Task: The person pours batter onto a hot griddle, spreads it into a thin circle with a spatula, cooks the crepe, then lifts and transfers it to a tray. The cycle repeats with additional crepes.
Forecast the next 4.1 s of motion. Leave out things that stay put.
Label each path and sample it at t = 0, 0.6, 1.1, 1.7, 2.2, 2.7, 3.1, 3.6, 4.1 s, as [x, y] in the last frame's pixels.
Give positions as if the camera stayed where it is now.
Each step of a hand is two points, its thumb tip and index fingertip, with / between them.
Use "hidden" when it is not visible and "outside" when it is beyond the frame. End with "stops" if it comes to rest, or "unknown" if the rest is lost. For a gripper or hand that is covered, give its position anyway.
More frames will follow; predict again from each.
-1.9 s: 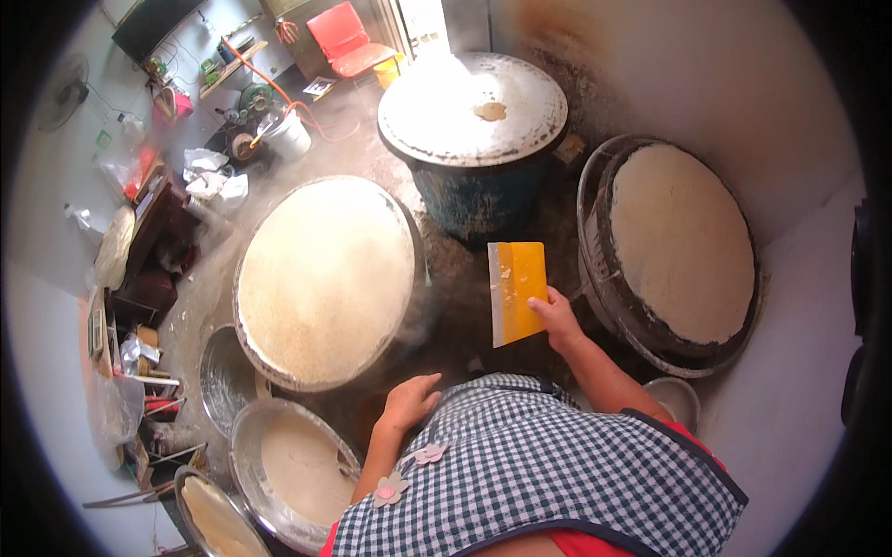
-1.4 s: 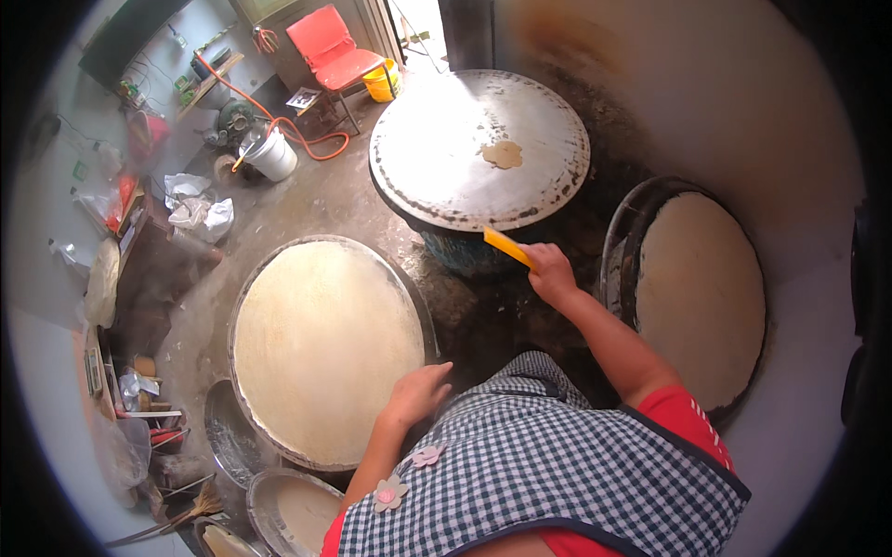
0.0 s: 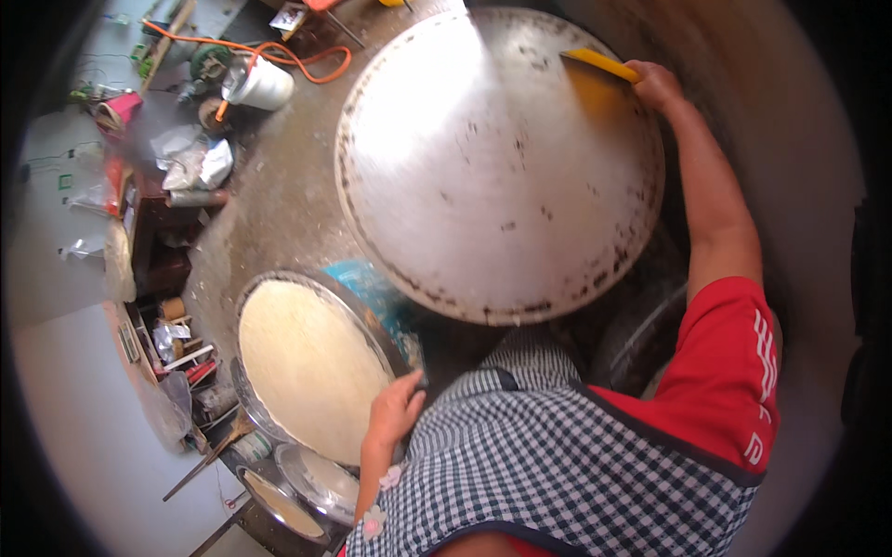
yellow scraper: [602, 70] [479, 351] [490, 370] [464, 442] [406, 483] [400, 481] stops
metal ladle: [369, 497] [369, 497] [369, 497] [369, 497] [359, 502] [363, 497] [362, 480] [367, 494] [368, 489]
left hand: [422, 397]/[419, 376] [410, 478]/[407, 463] [432, 514]/[425, 503] [388, 513]/[401, 501] [366, 510]/[368, 507] [370, 509]/[366, 498] [367, 486]/[366, 480] [374, 499]/[374, 497] [375, 492]/[374, 487]
right hand: [635, 83]/[623, 69] [522, 340]/[523, 335] [505, 348]/[509, 333] [474, 420]/[476, 408] [424, 471]/[425, 465] [414, 482]/[418, 476] [511, 501]/[516, 493] [573, 500]/[589, 493] [586, 505]/[591, 500]

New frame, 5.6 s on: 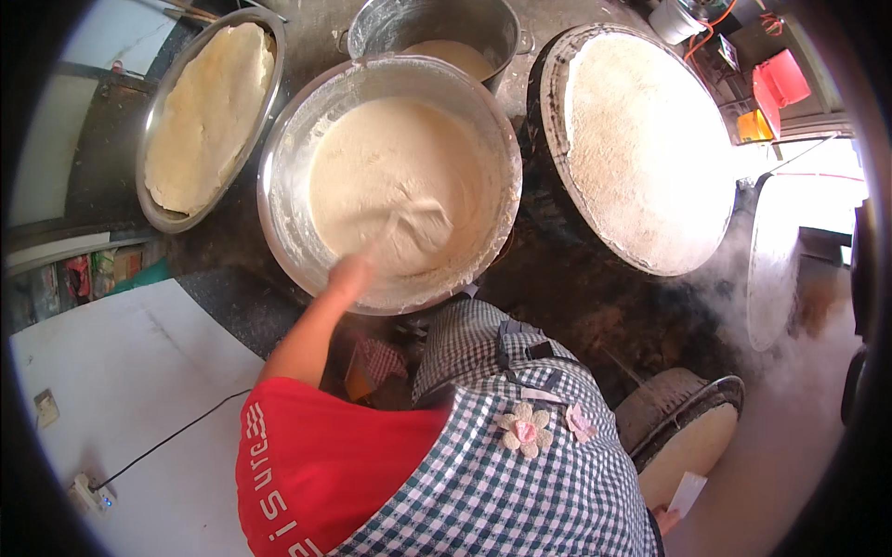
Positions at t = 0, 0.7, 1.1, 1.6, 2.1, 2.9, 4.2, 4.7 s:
metal ladle: [390, 234] [436, 211] [417, 196] [479, 153] [787, 274] [788, 283] [428, 241] hidden
white slotted plastic spreader: [687, 494] [651, 294] [580, 237] [650, 290] [717, 341] [742, 353] [743, 287] [756, 319]
left hand: [377, 259]/[378, 235] [436, 214]/[437, 217] [409, 210]/[423, 204] [464, 172]/[473, 162] [781, 269]/[774, 272] [776, 301]/[773, 285] [427, 252]/[420, 252] [537, 175]/[520, 157]
right hand: [667, 503]/[673, 504] [669, 273]/[658, 262] [602, 248]/[592, 235] [665, 303]/[653, 289] [722, 355]/[720, 348] [740, 363]/[739, 362] [749, 297]/[748, 294] [756, 325]/[755, 323]

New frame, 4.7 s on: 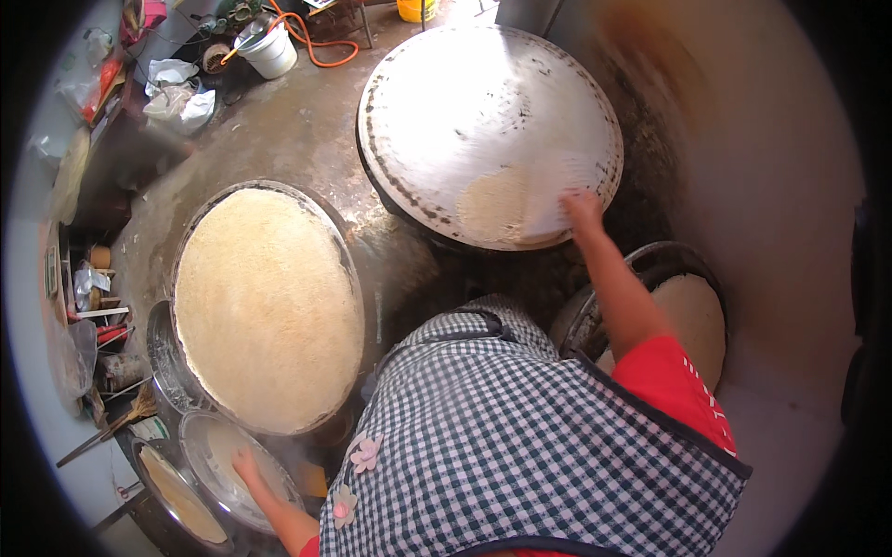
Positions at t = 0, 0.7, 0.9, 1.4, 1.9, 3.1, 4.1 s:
white slotted plastic spreader: [553, 195] [556, 229] [588, 194] [601, 170] [609, 151] [601, 78] [541, 34]
left hand: [244, 443]/[236, 439] [419, 269]/[420, 264] [425, 278]/[422, 273] [426, 271]/[420, 267] [426, 273]/[418, 270] [417, 286]/[412, 283] [407, 293]/[399, 295]
right hand: [560, 200]/[558, 198] [567, 229]/[566, 226] [602, 182]/[601, 183] [618, 171]/[618, 170] [626, 149]/[629, 148] [610, 88]/[609, 88] [541, 48]/[543, 54]

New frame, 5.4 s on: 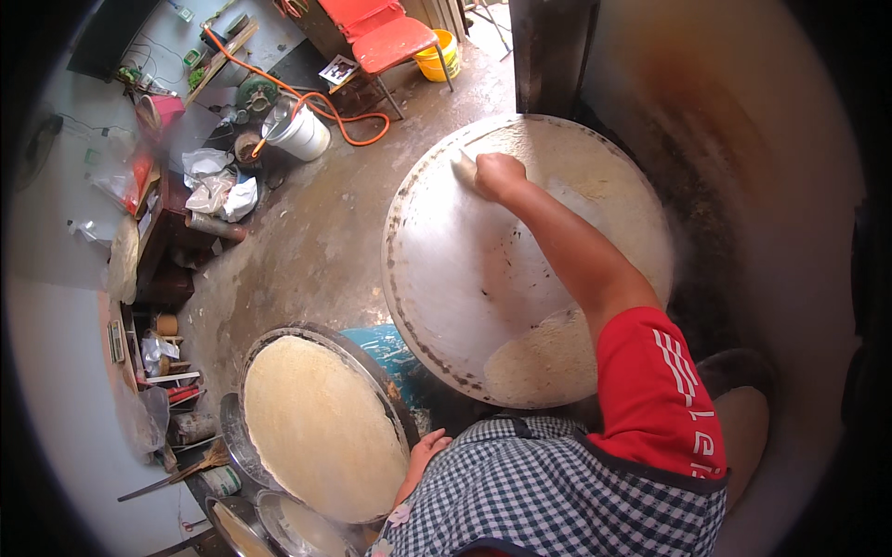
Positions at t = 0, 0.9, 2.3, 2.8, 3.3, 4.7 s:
white slotted plastic spreader: [470, 162] [496, 138] [402, 225] [421, 265] [429, 297] [477, 281]
right hand: [485, 157]/[490, 161] [501, 131]/[503, 132] [433, 219]/[432, 222] [440, 248]/[436, 247] [455, 286]/[455, 286] [486, 268]/[485, 268]

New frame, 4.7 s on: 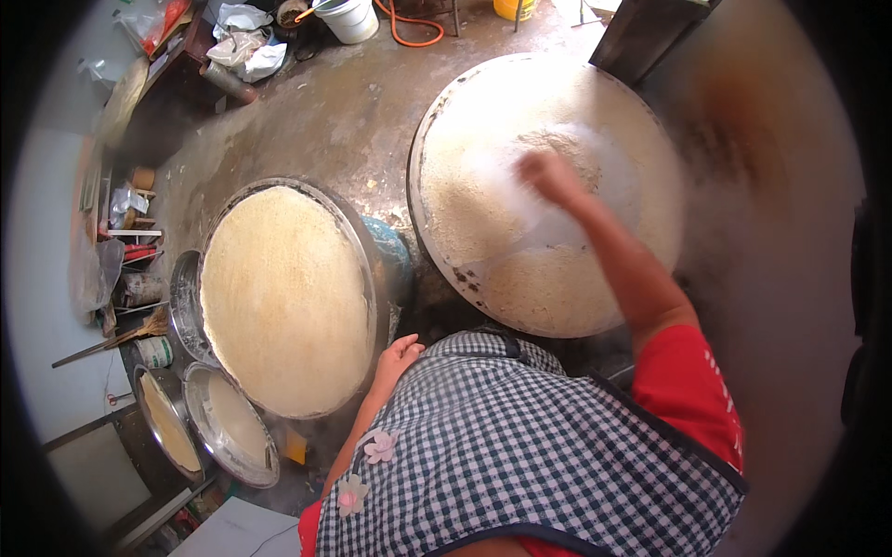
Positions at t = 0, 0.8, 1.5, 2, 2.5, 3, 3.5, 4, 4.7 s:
white slotted plastic spreader: [507, 185] [619, 185] [658, 197] [684, 206] [620, 209] [582, 206] hidden hidden [601, 236]
left hand: [417, 346]/[416, 337] [420, 344]/[418, 334] [413, 348]/[408, 340] [425, 331]/[424, 320] [423, 335]/[422, 323] [423, 337]/[423, 326] [417, 345]/[419, 332] [410, 348]/[413, 336] [405, 350]/[409, 333]
right hand: [522, 175]/[520, 176] [642, 174]/[640, 179] [625, 142]/[623, 147] [693, 211]/[690, 212] [643, 222]/[644, 220] [588, 224]/[595, 214] [610, 246]/[614, 245] [661, 260]/[664, 251] [600, 254]/[603, 256]

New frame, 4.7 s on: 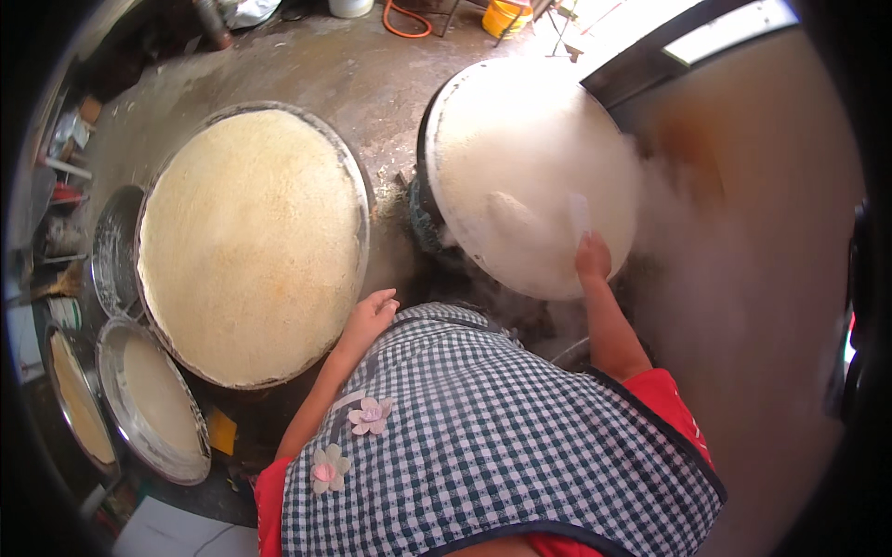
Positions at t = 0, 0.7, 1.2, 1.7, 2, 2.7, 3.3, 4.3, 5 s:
white slotted plastic spreader: [580, 219] [447, 172] [350, 240] [248, 327] [78, 393] [560, 213] [551, 179] [439, 206] [297, 262]
left hand: [392, 305]/[392, 289] [364, 339]/[360, 326] [355, 358]/[348, 346] [320, 396]/[314, 383] [306, 415]/[302, 400] [266, 351]/[263, 338] [344, 295]/[345, 286] [270, 369]/[274, 357] [244, 405]/[250, 392]
right hand: [578, 233]/[579, 237] [481, 183]/[477, 184] [560, 221]/[557, 212] [258, 318]/[252, 314] [99, 390]/[91, 388] [556, 230]/[558, 231] [568, 189]/[567, 193] [457, 204]/[454, 199] [315, 280]/[305, 263]

